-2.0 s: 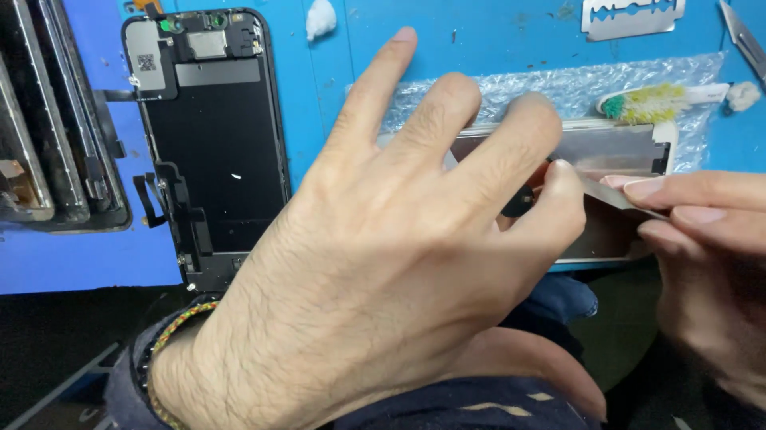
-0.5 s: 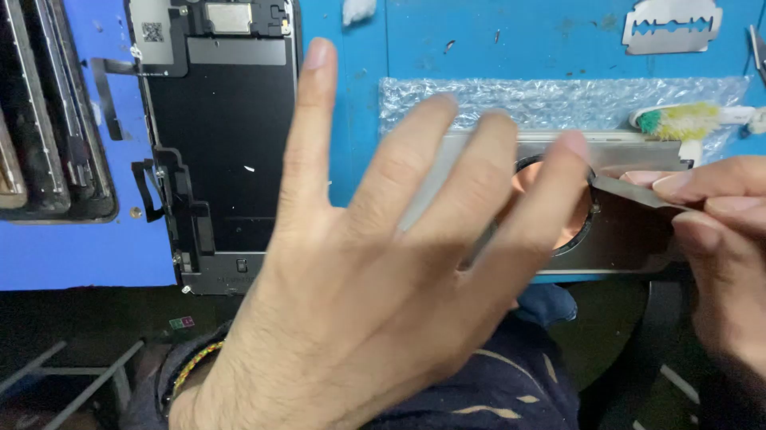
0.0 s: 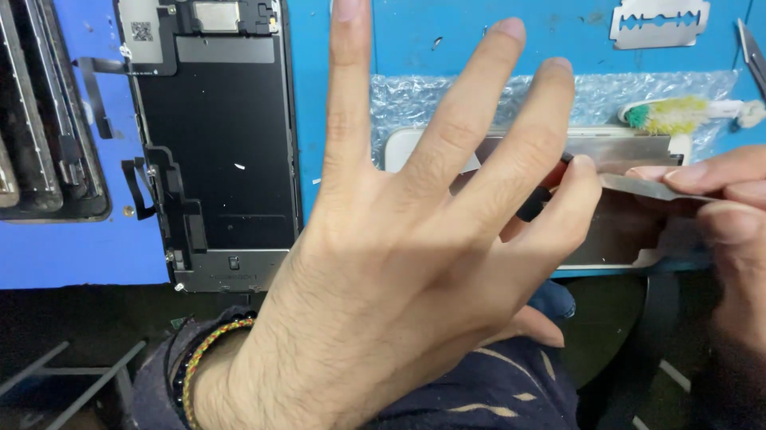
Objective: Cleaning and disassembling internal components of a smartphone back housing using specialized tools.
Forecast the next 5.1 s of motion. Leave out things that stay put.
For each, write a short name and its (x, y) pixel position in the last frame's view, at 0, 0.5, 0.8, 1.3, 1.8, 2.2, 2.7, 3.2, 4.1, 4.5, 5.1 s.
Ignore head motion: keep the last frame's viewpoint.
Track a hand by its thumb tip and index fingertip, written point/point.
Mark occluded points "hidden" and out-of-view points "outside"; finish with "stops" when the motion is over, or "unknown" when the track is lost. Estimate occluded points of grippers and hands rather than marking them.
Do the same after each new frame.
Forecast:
flat metal pry spatula: (649, 189) (632, 197) (634, 196) (640, 197) (642, 206) (662, 204) (628, 214) (637, 205) (592, 212) (592, 206) (592, 197)
white phone housing with copper coil: (545, 201) (539, 194) (543, 191) (546, 191) (539, 193) (543, 190) (530, 179) (534, 175) (502, 164) (481, 175) (559, 142)
left hand: (544, 341)/(573, 154) (555, 334)/(549, 176) (522, 240)/(527, 186) (552, 313)/(553, 177) (534, 297)/(551, 173) (541, 307)/(556, 169) (546, 285)/(557, 157) (505, 252)/(523, 153) (461, 219)/(505, 151) (429, 197)/(471, 136) (342, 112)/(348, 69)
right hand: (712, 202)/(679, 192) (677, 219)/(699, 216) (679, 217)/(704, 213) (689, 217)/(678, 204) (672, 222)/(702, 217) (716, 219)/(686, 197) (667, 233)/(690, 222) (685, 222)/(678, 211) (642, 229)/(659, 221) unknown

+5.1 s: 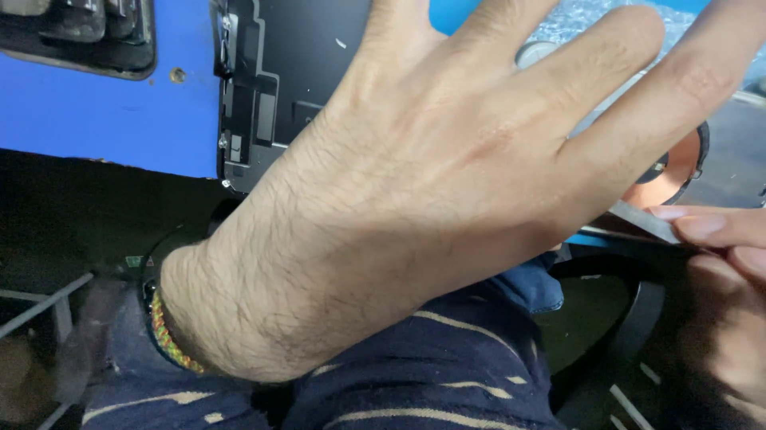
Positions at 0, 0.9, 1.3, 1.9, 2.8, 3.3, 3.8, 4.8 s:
flat metal pry spatula: (650, 223) (663, 218) (684, 203) (651, 188) (675, 180) (651, 178) (666, 183) (696, 179)
white phone housing with copper coil: (656, 161) (688, 164) (668, 176) (638, 167) (614, 186) (610, 187) (603, 190) (604, 197)
left hand: (432, 84)/(458, 41) (365, 62)/(371, 43) (452, 90)/(466, 48) (529, 136)/(535, 90) (577, 179)/(596, 120) (578, 172)/(591, 105) (576, 168)/(590, 112) (564, 193)/(623, 64)
right hand: (696, 249)/(705, 245) (710, 256)/(722, 262) (718, 230)/(721, 219) (702, 232)/(724, 228) (743, 211)/(730, 200) (705, 217)/(724, 214) (733, 217)/(733, 220) (762, 210)/(763, 209)

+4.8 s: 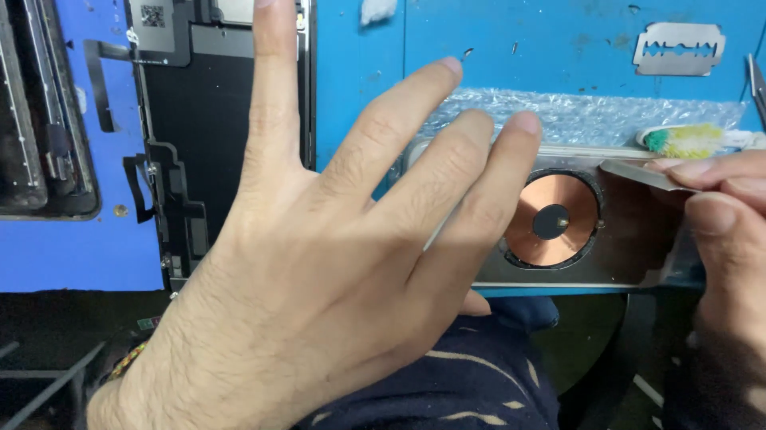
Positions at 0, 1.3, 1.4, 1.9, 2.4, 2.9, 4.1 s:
flat metal pry spatula: (646, 177) (595, 168) (625, 158) hidden hidden hidden hidden
steel scalpel: (758, 91) (758, 91) (758, 91) (758, 91) (758, 91) (758, 91) outside
white phone housing with copper coil: (547, 220) (560, 220) (565, 219) (593, 213) stops
left hand: (492, 239)/(515, 120) (452, 241)/(481, 135) (453, 275)/(481, 121) (441, 347)/(448, 164) outside/(572, 351) unknown
right hand: (713, 206)/(716, 202) (658, 207)/(692, 194) (660, 210)/(697, 195) unknown

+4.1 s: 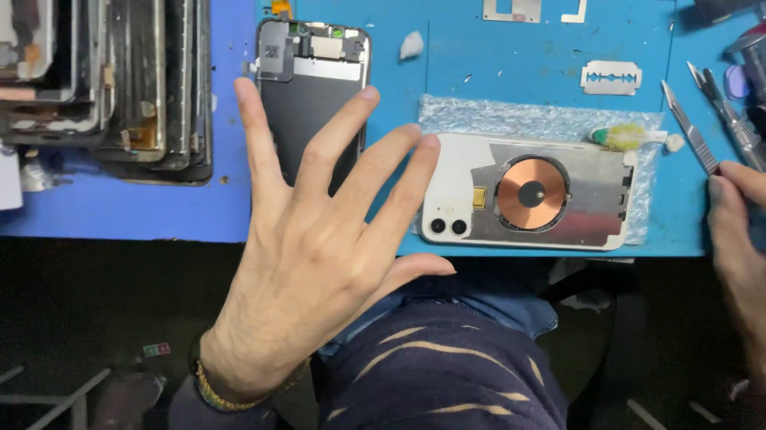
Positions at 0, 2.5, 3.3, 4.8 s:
steel scalpel: (703, 150) hidden (588, 169) (580, 168)
small toothbrush with yellow-green bristles: (625, 136) (610, 47) hidden hidden
left hand: (445, 278)/(427, 147) (460, 243)/(421, 120) (468, 232)/(425, 120) (461, 223)/(429, 126)
right hand: (711, 195)/(719, 180) (666, 164)/(665, 153) (606, 159)/(607, 163) (596, 161)/(611, 181)

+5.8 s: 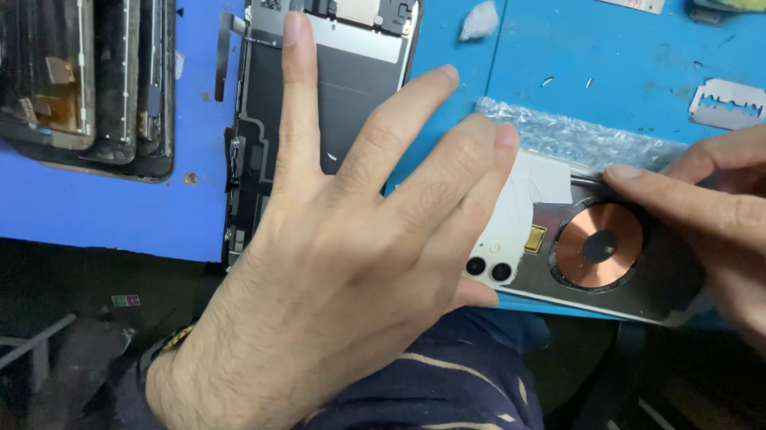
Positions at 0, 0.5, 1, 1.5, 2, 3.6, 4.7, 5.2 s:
steel scalpel: (592, 179) (616, 175) (616, 171) (708, 98) (687, 119) (637, 354) hidden hidden
white phone housing with copper coil: (595, 240) (598, 234) (593, 241) (584, 243) (585, 244) (283, 61) (548, 211) (548, 211)
white back-glass shard: (552, 182) (558, 170) (571, 181) (596, 203) (577, 181) (638, 349) hidden hidden
left hand: (497, 319)/(494, 152) (495, 317)/(504, 133) (506, 215)/(512, 174) (480, 190)/(508, 164) (517, 329)/(498, 170) (192, 87)/(193, 46) outside unknown
right hand: (659, 206)/(609, 181) (683, 206)/(651, 172) (678, 192)/(645, 160) (585, 175)/(601, 102) (574, 156)/(585, 144) (618, 338)/(619, 336) unknown

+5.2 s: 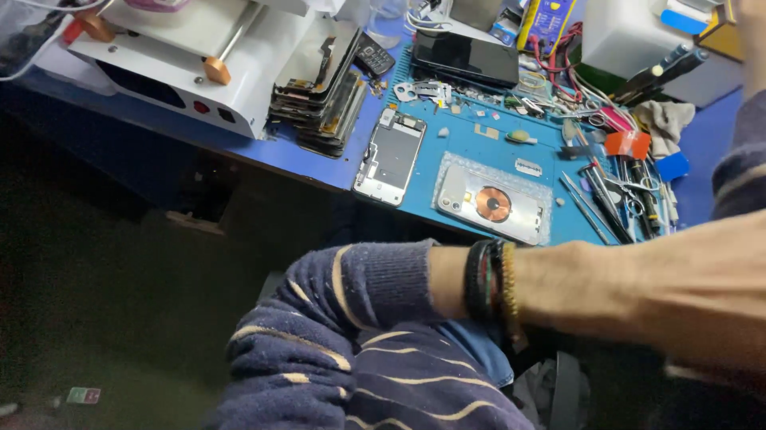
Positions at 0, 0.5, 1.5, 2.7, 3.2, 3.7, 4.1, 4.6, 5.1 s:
steel scalpel: hidden hidden hidden hidden (534, 214) (527, 207) (527, 205) (521, 208) (515, 208)
white phone housing with copper coil: (491, 204) (491, 204) (491, 204) (515, 212) (518, 208) stops

